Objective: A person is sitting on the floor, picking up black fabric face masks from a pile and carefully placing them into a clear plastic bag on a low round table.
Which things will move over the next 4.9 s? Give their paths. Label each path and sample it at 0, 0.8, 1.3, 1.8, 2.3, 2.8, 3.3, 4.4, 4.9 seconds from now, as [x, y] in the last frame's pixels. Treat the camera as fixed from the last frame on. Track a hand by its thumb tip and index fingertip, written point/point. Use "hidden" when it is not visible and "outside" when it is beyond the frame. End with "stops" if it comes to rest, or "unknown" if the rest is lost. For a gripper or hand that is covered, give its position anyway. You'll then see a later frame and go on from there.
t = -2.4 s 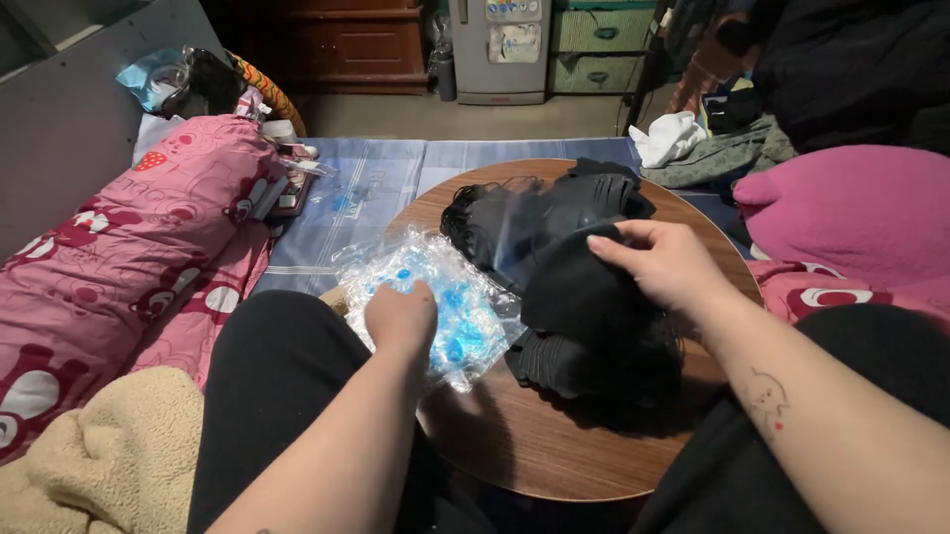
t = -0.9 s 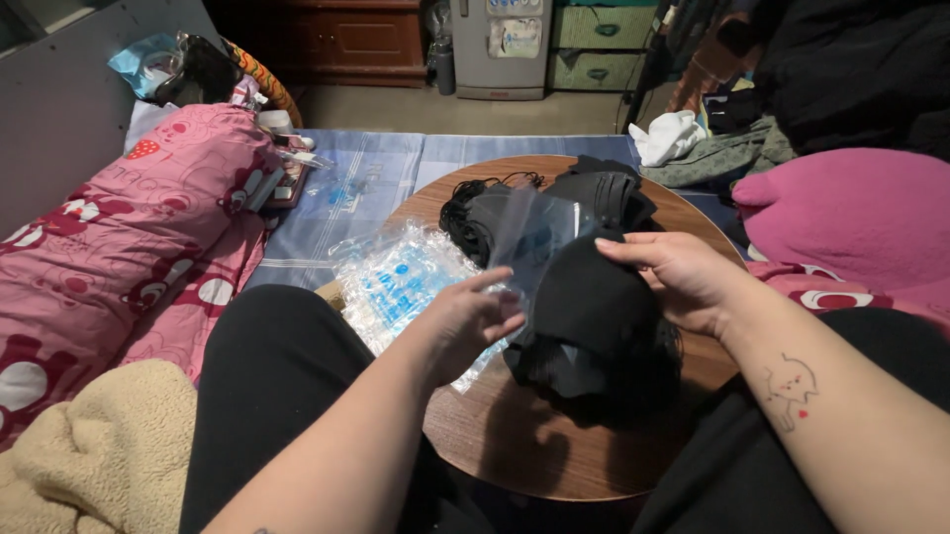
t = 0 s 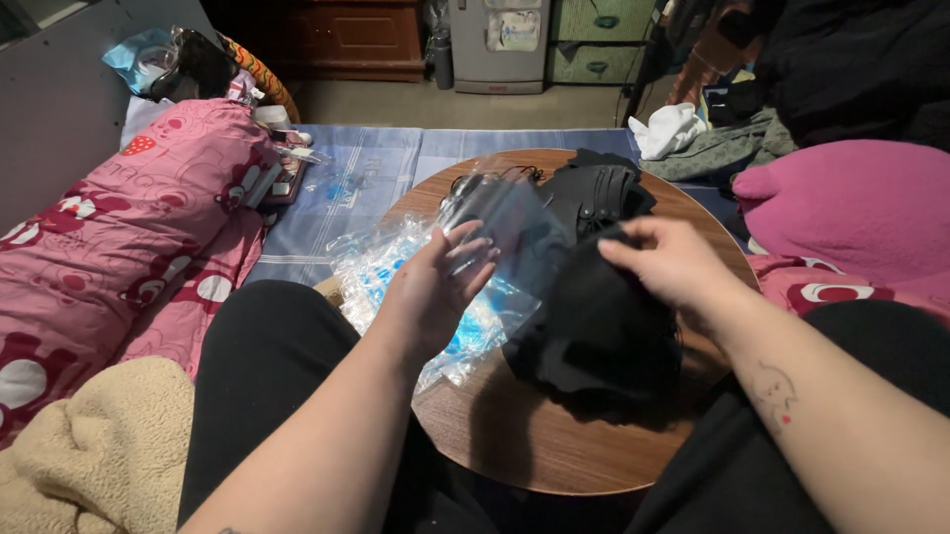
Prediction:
black fabric face mask: [597, 304] [570, 328] [558, 343] [575, 317] [574, 292] [579, 301] [568, 276] [546, 281] [536, 257]
clear plastic bag: [502, 249] [530, 258] [544, 269] [538, 264] [559, 268] [576, 269] [558, 262] [560, 272] [555, 236]
left hand: [432, 220]/[469, 220] [515, 255]/[543, 276] [526, 258]/[543, 270] [542, 261]/[561, 272] [522, 258]/[545, 261] [558, 276]/[576, 278] [584, 288]/[604, 293] [517, 257]/[517, 267] [514, 253]/[514, 255]
right hand: [595, 252]/[601, 241] [551, 293]/[544, 280] [555, 296]/[548, 291] [589, 258]/[592, 272] [588, 251]/[586, 265] [573, 271]/[570, 280] [562, 292]/[564, 280] [587, 252]/[578, 257] [565, 239]/[561, 232]

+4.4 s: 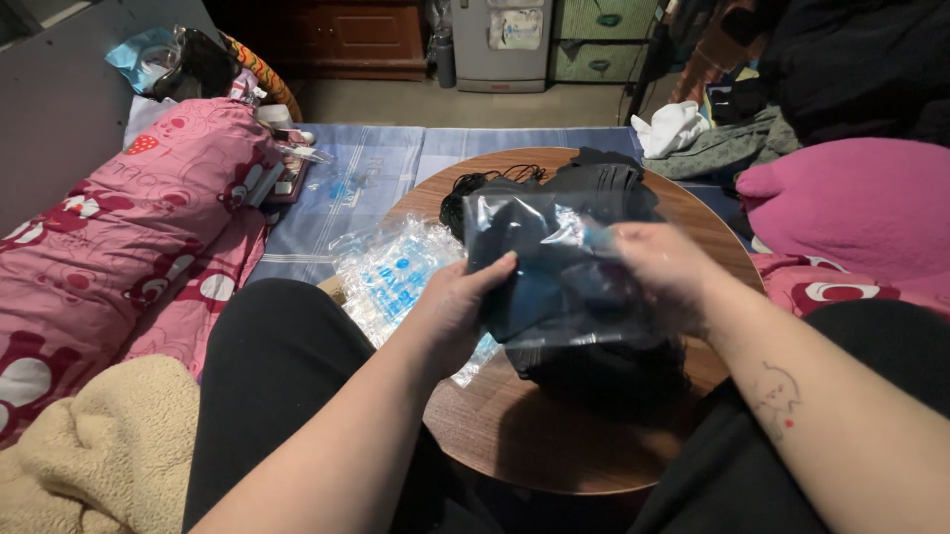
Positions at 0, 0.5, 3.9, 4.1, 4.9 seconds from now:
black fabric face mask: [546, 279] [537, 255] hidden hidden hidden
clear plastic bag: [561, 270] [556, 235] hidden hidden hidden
black fabric face mask: hidden hidden [612, 306] [612, 306] [579, 309]
left hand: [517, 256]/[517, 266] [514, 252]/[514, 253] [475, 255]/[497, 256] [473, 263]/[490, 262] [488, 288]/[504, 290]
right hand: [588, 250]/[579, 255] [565, 237]/[562, 231] unknown

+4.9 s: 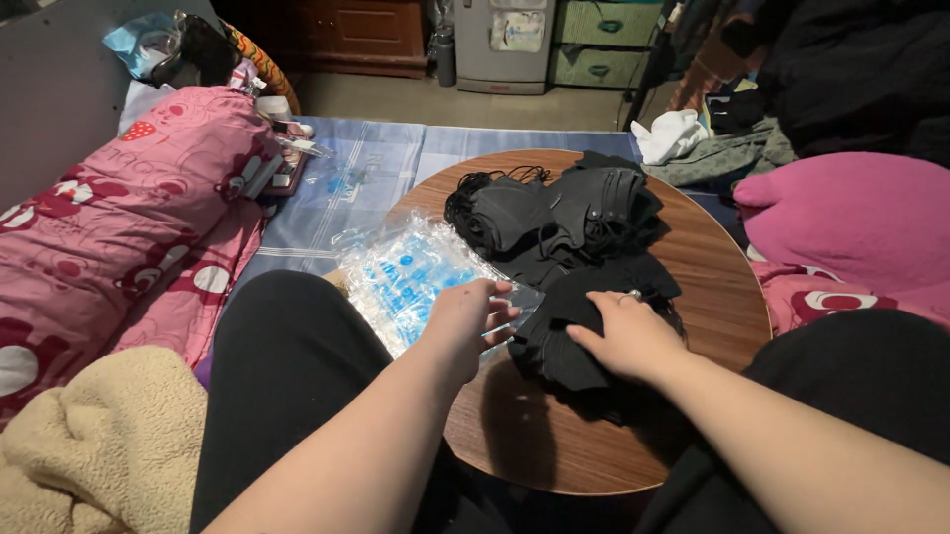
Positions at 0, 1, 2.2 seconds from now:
black fabric face mask: [582, 309] [594, 241] [540, 309]
left hand: [493, 286]/[508, 288] [493, 267]/[516, 289] [476, 254]/[493, 296]
right hand: [577, 329]/[594, 297] [620, 227]/[627, 219] [566, 291]/[572, 271]

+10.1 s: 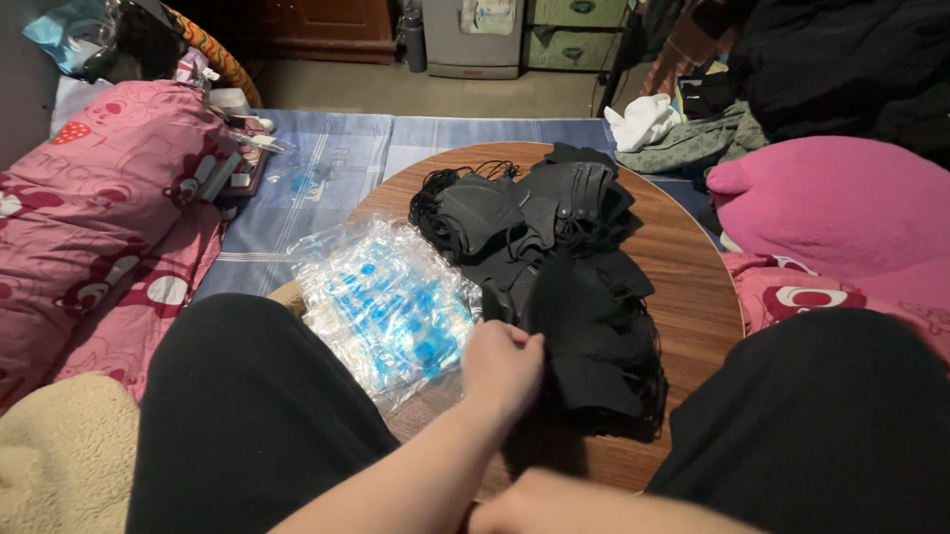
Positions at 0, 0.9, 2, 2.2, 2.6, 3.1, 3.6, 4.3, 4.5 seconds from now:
black fabric face mask: [576, 309] [569, 282] [535, 318] [538, 319] [538, 320] [469, 271] [473, 275] [462, 280] [461, 280]
black fabric face mask: hidden hidden hidden hidden hidden [567, 372] [567, 372] [567, 372] [552, 358]
left hand: [533, 342]/[527, 357] [498, 264]/[487, 321] [514, 295]/[500, 249] [520, 288]/[514, 262] [535, 293]/[547, 314] [450, 248]/[474, 269] [457, 251]/[475, 271] [442, 256]/[462, 275] [440, 258]/[458, 278]
right hand: outside [585, 239]/[589, 230] [539, 277]/[539, 272] [542, 270]/[543, 271] [541, 265]/[533, 272] [555, 305]/[573, 283] [541, 332]/[557, 282] [517, 360]/[526, 328] [524, 343]/[546, 303]

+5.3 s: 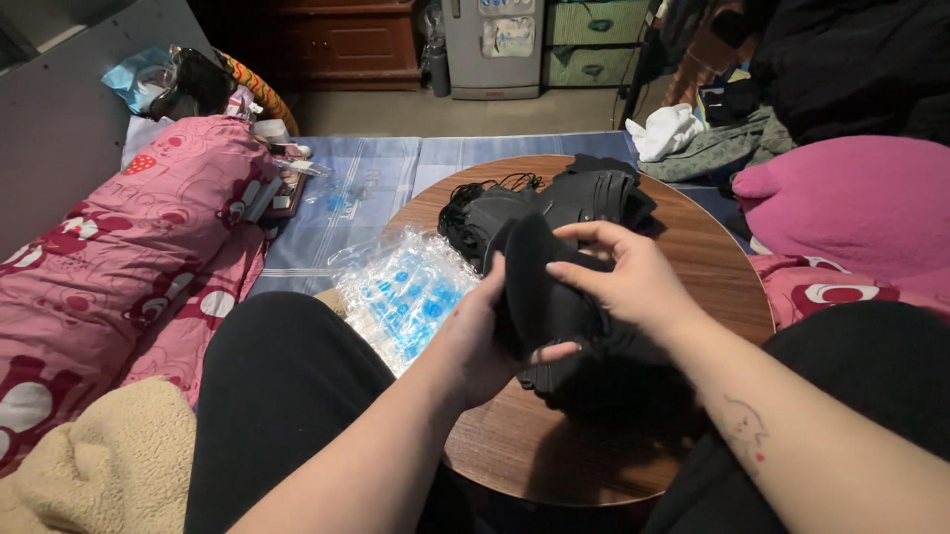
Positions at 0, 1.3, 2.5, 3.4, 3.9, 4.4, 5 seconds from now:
black fabric face mask: [508, 289] [538, 318] [542, 344] [544, 344] [545, 347] [542, 345] [450, 256]
left hand: [500, 248]/[549, 274] [557, 308]/[560, 319] [551, 321]/[560, 332] [556, 326]/[564, 334] [546, 319]/[554, 333] [546, 309]/[550, 335] [431, 244]/[442, 261]
right hand: [549, 270]/[558, 227] [525, 280]/[520, 255] [524, 299]/[518, 278] [524, 301]/[518, 281] [525, 302]/[519, 281] [524, 305]/[520, 282] [573, 289]/[573, 274]

